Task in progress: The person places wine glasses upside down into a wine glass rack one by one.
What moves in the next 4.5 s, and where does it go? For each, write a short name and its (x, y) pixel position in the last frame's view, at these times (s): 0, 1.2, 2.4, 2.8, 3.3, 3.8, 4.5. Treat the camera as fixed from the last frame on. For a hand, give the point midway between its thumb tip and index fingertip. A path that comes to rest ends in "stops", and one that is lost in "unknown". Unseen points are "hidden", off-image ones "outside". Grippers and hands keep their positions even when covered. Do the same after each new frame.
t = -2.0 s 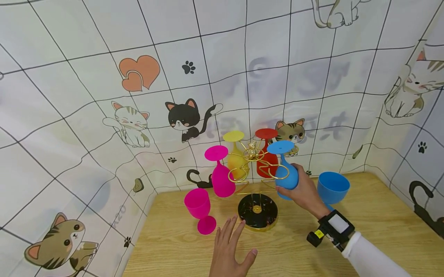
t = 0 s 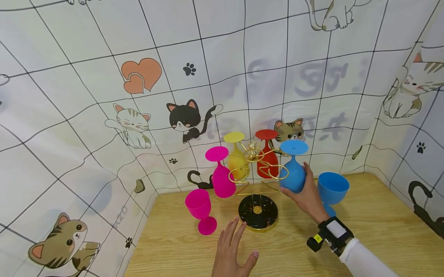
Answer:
left hand: (255, 236) (253, 233) (226, 214) (204, 200) (196, 198) stops
right hand: (298, 175) (290, 214) (289, 230) (290, 233) stops

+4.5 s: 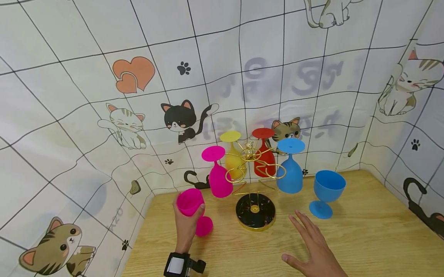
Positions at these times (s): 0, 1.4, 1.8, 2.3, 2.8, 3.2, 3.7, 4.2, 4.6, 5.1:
pink plastic wine glass: (194, 209) (225, 226) (243, 230) (260, 234) (265, 236) (268, 239) (268, 240) (265, 241) (256, 232) (249, 231)
left hand: (194, 199) (228, 215) (246, 220) (262, 224) (268, 226) (270, 228) (268, 227) (268, 230) (261, 225) (260, 226)
right hand: (287, 234) (283, 230) (279, 230) (276, 230) (273, 232) (273, 234) (274, 232) (270, 234) (270, 233) (273, 231)

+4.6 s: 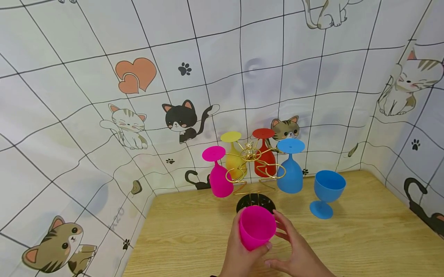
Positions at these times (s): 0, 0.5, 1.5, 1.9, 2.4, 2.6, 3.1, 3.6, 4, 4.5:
left hand: (261, 224) (260, 225) (269, 234) (270, 236) (271, 237) (271, 237) (272, 238) (246, 237) (245, 238) (241, 221)
right hand: (270, 232) (273, 230) (273, 229) (272, 230) (271, 230) (271, 231) (272, 232) (276, 227) stops

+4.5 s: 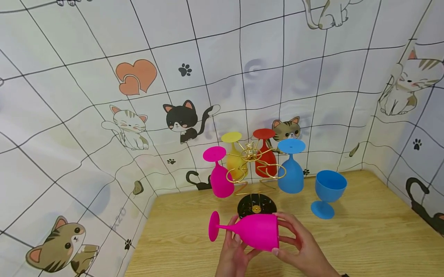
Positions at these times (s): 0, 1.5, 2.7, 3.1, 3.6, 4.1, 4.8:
pink plastic wine glass: (249, 230) (248, 232) (252, 235) (255, 238) (256, 238) (256, 234) (255, 233)
left hand: (242, 221) (249, 224) (260, 231) (263, 234) (264, 234) (259, 229) (258, 231)
right hand: (276, 229) (274, 229) (270, 234) (268, 240) (266, 241) (266, 239) (265, 237)

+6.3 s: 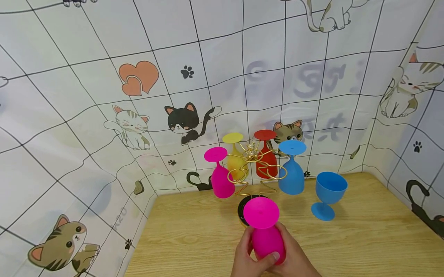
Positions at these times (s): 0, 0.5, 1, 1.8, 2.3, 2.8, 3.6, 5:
pink plastic wine glass: (266, 235) (266, 236) (265, 235) (256, 230) (240, 221) (223, 208) (225, 192) (241, 192)
left hand: (272, 235) (272, 237) (274, 237) (263, 230) (247, 220) (229, 208) (231, 192) (246, 193)
right hand: (267, 239) (267, 241) (265, 241) (267, 235) (276, 234) (280, 236) stops

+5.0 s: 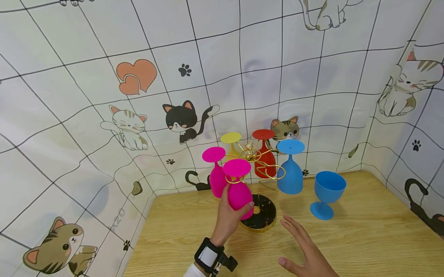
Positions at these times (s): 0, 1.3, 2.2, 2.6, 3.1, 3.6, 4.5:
pink plastic wine glass: (239, 192) (239, 201) stops
left hand: (244, 193) (245, 202) (239, 204) (238, 225) (255, 252) (258, 255) (254, 258)
right hand: (281, 235) (281, 236) (281, 236) (282, 237) (282, 239) (305, 217) (339, 178)

